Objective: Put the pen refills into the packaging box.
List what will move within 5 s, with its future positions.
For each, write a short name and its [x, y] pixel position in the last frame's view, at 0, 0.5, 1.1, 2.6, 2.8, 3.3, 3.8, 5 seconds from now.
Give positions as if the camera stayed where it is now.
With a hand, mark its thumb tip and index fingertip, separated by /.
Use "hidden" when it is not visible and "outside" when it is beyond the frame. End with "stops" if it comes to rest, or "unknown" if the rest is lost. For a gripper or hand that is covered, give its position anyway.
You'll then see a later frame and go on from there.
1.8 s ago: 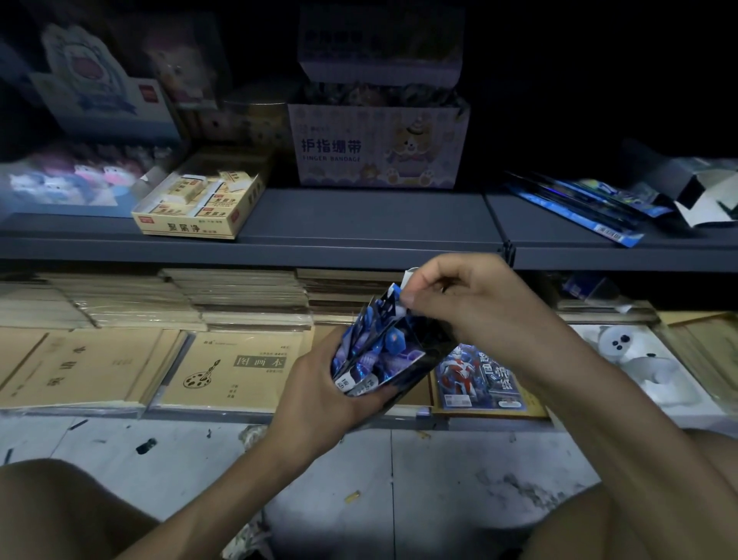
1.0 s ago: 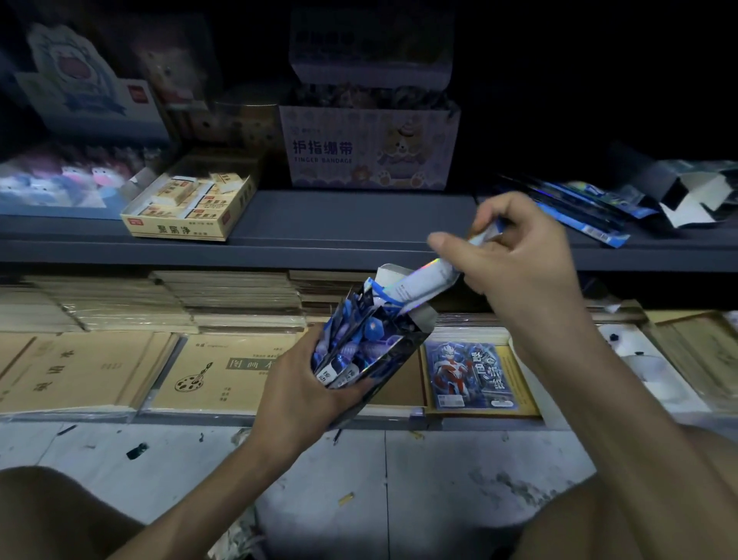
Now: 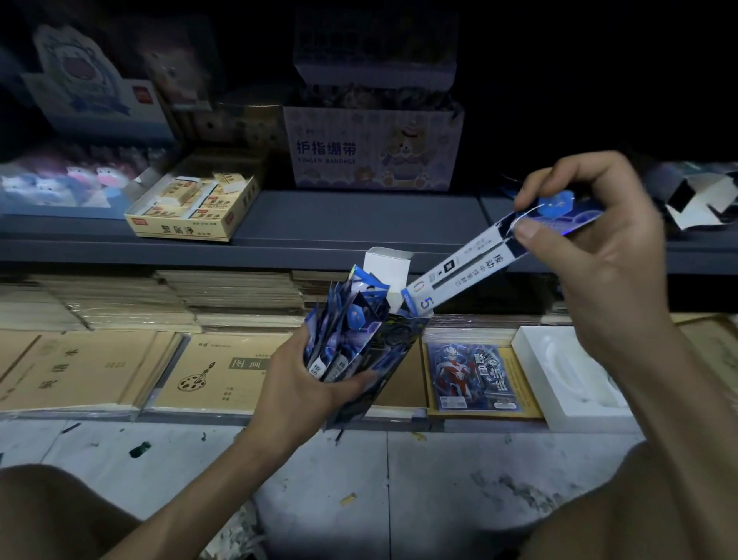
dark pen refill packaging box: [386, 352] [403, 341] [406, 352] [404, 350] [409, 333] [377, 348] [387, 344] [382, 362]
bunch of blue pen refill packets: [344, 329] [354, 333] [357, 336] [358, 341] [357, 340] [336, 326] [342, 327] [352, 331]
blue and white pen refill packet: hidden hidden [376, 313] [410, 278] [420, 290] [481, 263] [486, 265] hidden
left hand: [376, 378]/[346, 337] [383, 380]/[353, 333] [385, 384]/[361, 337] [379, 385]/[355, 342] [377, 380]/[351, 341] [368, 370]/[337, 332] [371, 372]/[343, 329] [377, 380]/[352, 339]
right hand: [514, 229]/[537, 197] [427, 288]/[433, 239] [401, 303]/[391, 298] [457, 231]/[449, 249] [459, 222]/[466, 259] [506, 231]/[539, 212] [504, 236]/[531, 219] [384, 319]/[397, 327]

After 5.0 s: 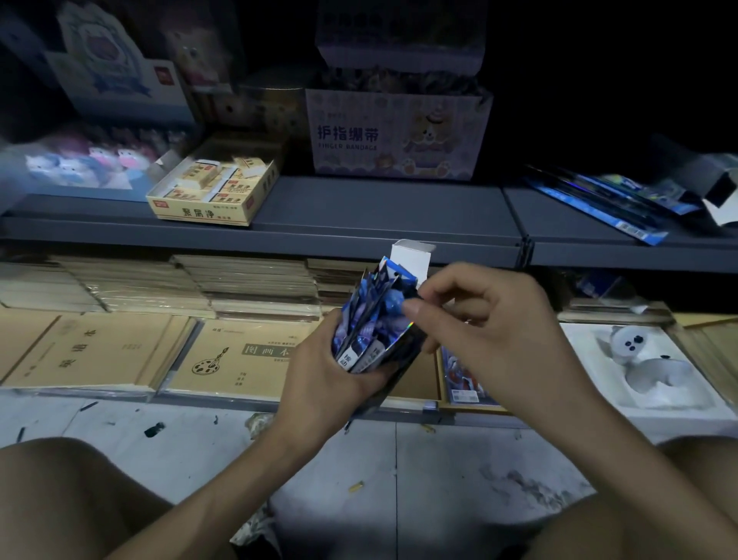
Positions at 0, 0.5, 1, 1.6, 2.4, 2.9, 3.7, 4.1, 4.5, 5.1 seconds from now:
dark pen refill packaging box: [400, 352] [393, 352] [408, 341] [408, 339] [418, 346] [419, 340] [408, 359] [420, 350] [420, 350] [417, 336]
bunch of blue pen refill packets: [370, 320] [359, 312] [365, 321] [366, 318] [376, 323] [376, 320] [375, 319] [385, 312] [385, 312] [377, 311]
blue and white pen refill packet: [392, 331] [401, 310] [539, 218] [512, 239] [460, 284] hidden hidden hidden hidden hidden
blue and white pen refill packet: hidden hidden hidden hidden hidden hidden [397, 320] [422, 308] [431, 301] [544, 217]
left hand: [394, 370]/[371, 329] [386, 360]/[360, 323] [399, 369]/[369, 322] [396, 363]/[370, 322] [406, 371]/[381, 329] [405, 367]/[378, 327] [411, 371]/[392, 334] [417, 363]/[394, 320] [413, 363]/[389, 317] [408, 355]/[381, 318]
right hand: [408, 308]/[422, 316] [414, 287]/[420, 287] [591, 193]/[582, 200] [551, 218]/[549, 222] [480, 251]/[510, 276] [477, 243]/[469, 282] [413, 300]/[424, 308] [451, 268]/[456, 281] [435, 274]/[455, 286] [598, 196]/[590, 200]

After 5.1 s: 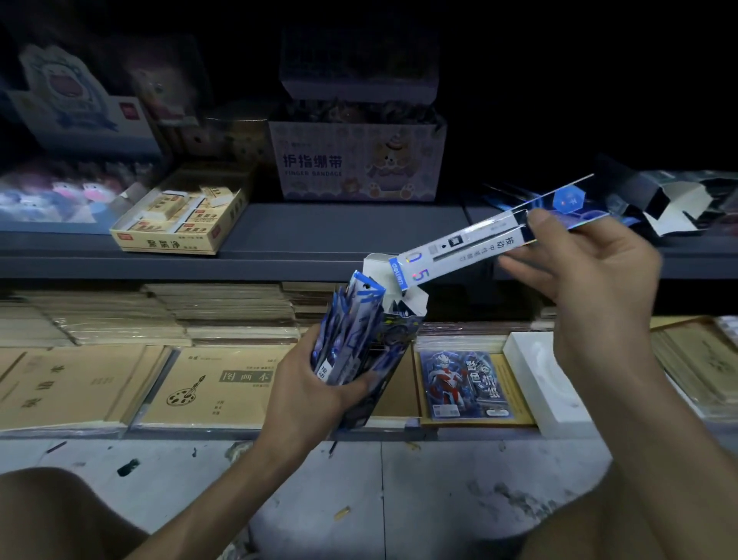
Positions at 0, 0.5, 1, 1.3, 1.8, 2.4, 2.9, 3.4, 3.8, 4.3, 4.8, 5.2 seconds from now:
dark pen refill packaging box: [386, 356] [393, 342] [403, 341] [401, 341] [408, 345] [411, 334] [407, 328] [412, 325] [405, 324] [370, 325] [374, 335] [403, 337]
bunch of blue pen refill packets: [346, 333] [353, 332] [363, 337] [360, 340] [370, 348] [370, 340] [363, 348] [360, 346] [357, 341] [334, 325] [339, 330] [367, 348]
blue and white pen refill packet: [494, 237] [450, 271] hidden hidden hidden hidden hidden hidden hidden hidden hidden hidden
blue and white pen refill packet: hidden hidden hidden hidden hidden hidden [391, 316] [429, 277] [436, 265] [492, 258] [461, 281] [452, 293]
blue and white pen refill packet: hidden hidden hidden hidden hidden hidden hidden [403, 305] [400, 298] [368, 282] [375, 283] [412, 310]
left hand: [378, 375]/[350, 340] [377, 376]/[352, 337] [389, 377]/[359, 346] [389, 375]/[358, 341] [371, 388]/[356, 351] [366, 376]/[352, 334] [357, 381]/[346, 343] [356, 378]/[342, 346] [356, 376]/[338, 345] [348, 360]/[321, 334] [357, 366]/[331, 336] [364, 382]/[347, 343]
right hand: [539, 217]/[532, 219] [476, 252]/[482, 264] [419, 285]/[430, 289] [409, 293]/[403, 315] [417, 306]/[407, 322] [427, 296]/[417, 312] [413, 312]/[403, 323] [461, 259]/[449, 270] [451, 257]/[456, 276] [486, 256]/[514, 241] [462, 281]/[470, 280] [423, 323]/[422, 313]

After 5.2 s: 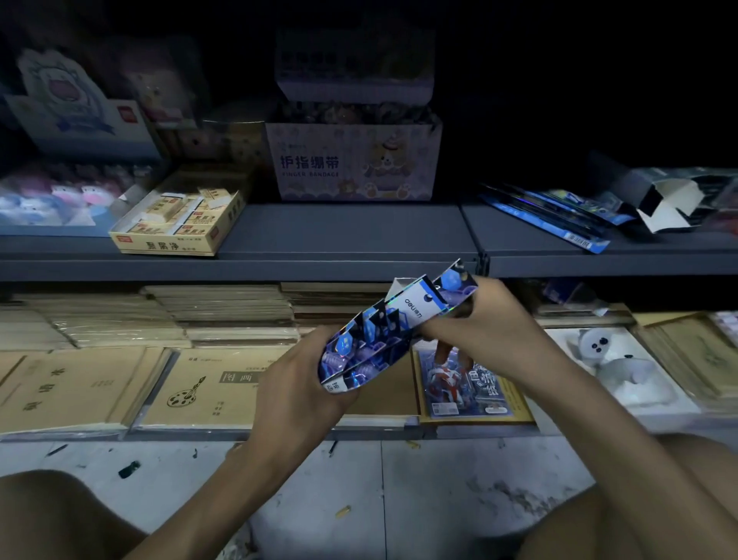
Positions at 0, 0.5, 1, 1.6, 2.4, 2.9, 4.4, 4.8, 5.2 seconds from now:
dark pen refill packaging box: [400, 335] [410, 322] [394, 362] [401, 348] [397, 371] [386, 379] [375, 398] [366, 390] [366, 389]
bunch of blue pen refill packets: [364, 346] [360, 342] [363, 336] [354, 330] [359, 349] [353, 357] [355, 364] [340, 363] [341, 363]
blue and white pen refill packet: hidden hidden hidden hidden hidden hidden [386, 279] [472, 231] [477, 300]
blue and white pen refill packet: [409, 308] [404, 304] [394, 282] [381, 278] [383, 283] [373, 289] [397, 310] [370, 302] [372, 300]
left hand: [362, 380]/[345, 342] [375, 373]/[349, 342] [398, 374]/[363, 330] [385, 371]/[376, 344] [393, 390]/[383, 345] [395, 405]/[386, 353] [383, 420]/[368, 359] [376, 413]/[361, 358] [374, 412]/[359, 351]
right hand: [419, 321]/[418, 312] [435, 305]/[450, 306] [397, 325]/[397, 311] [403, 351]/[406, 311] [403, 373]/[398, 328] [385, 379]/[388, 326] [448, 247]/[465, 232] [532, 218]/[525, 212] [486, 281]/[526, 279]

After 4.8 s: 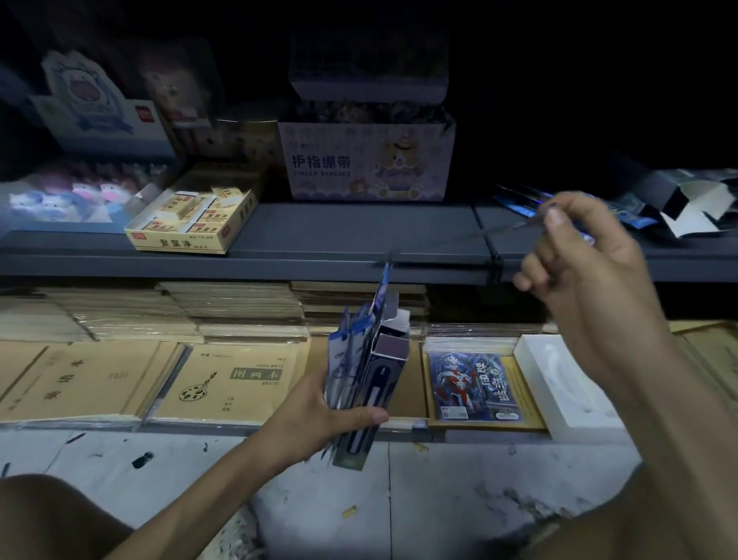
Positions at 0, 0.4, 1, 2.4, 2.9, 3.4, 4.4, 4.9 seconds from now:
dark pen refill packaging box: [372, 393] [372, 391] [373, 389] [384, 404] [385, 404] [371, 401] [376, 407] [379, 414]
bunch of blue pen refill packets: [347, 364] [348, 364] [347, 363] [359, 375] [364, 375] [343, 370] [353, 373] [360, 377]
blue and white pen refill packet: [484, 233] [487, 304] [522, 280] hidden hidden hidden hidden hidden
blue and white pen refill packet: [378, 304] [381, 301] [380, 303] [396, 312] [412, 316] [488, 255] [472, 304] [457, 314]
left hand: [383, 415]/[369, 360] [380, 415]/[366, 353] [382, 417]/[368, 360] [392, 431]/[382, 373] [391, 434]/[385, 363] [379, 431]/[370, 371] [387, 434]/[374, 373] [388, 441]/[379, 382]
right hand: [548, 220]/[540, 214] [498, 285]/[540, 283] [568, 258]/[572, 234] [442, 300]/[440, 301] [430, 291]/[433, 313] [523, 246]/[536, 233] [489, 294]/[505, 247] [462, 305]/[481, 270]

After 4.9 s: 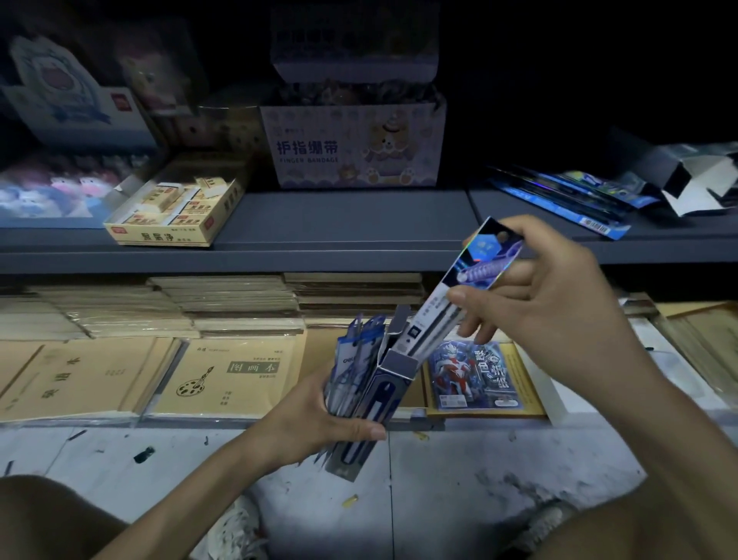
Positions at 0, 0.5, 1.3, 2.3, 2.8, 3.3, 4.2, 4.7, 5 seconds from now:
dark pen refill packaging box: [372, 406] [375, 406] [377, 426] [372, 412] [362, 394] [366, 404] [377, 416] stops
bunch of blue pen refill packets: [352, 369] [349, 367] [359, 385] [358, 376] [332, 364] [339, 368] [357, 375] stops
blue and white pen refill packet: hidden hidden [381, 368] [454, 272] [488, 254] [462, 290] hidden hidden hidden
left hand: [382, 433]/[372, 374] [387, 431]/[373, 375] [384, 446]/[385, 381] [380, 438]/[380, 378] [371, 412]/[360, 361] [378, 422]/[367, 370] [385, 436]/[382, 381] [386, 442]/[386, 390] [384, 443]/[384, 392]
right hand: [453, 293]/[472, 255] [408, 335]/[416, 336] [399, 346]/[393, 347] [479, 250]/[508, 231] [541, 232]/[541, 222] [502, 258]/[497, 252] [414, 359]/[415, 325] [410, 372]/[418, 345] [436, 315]/[450, 308]

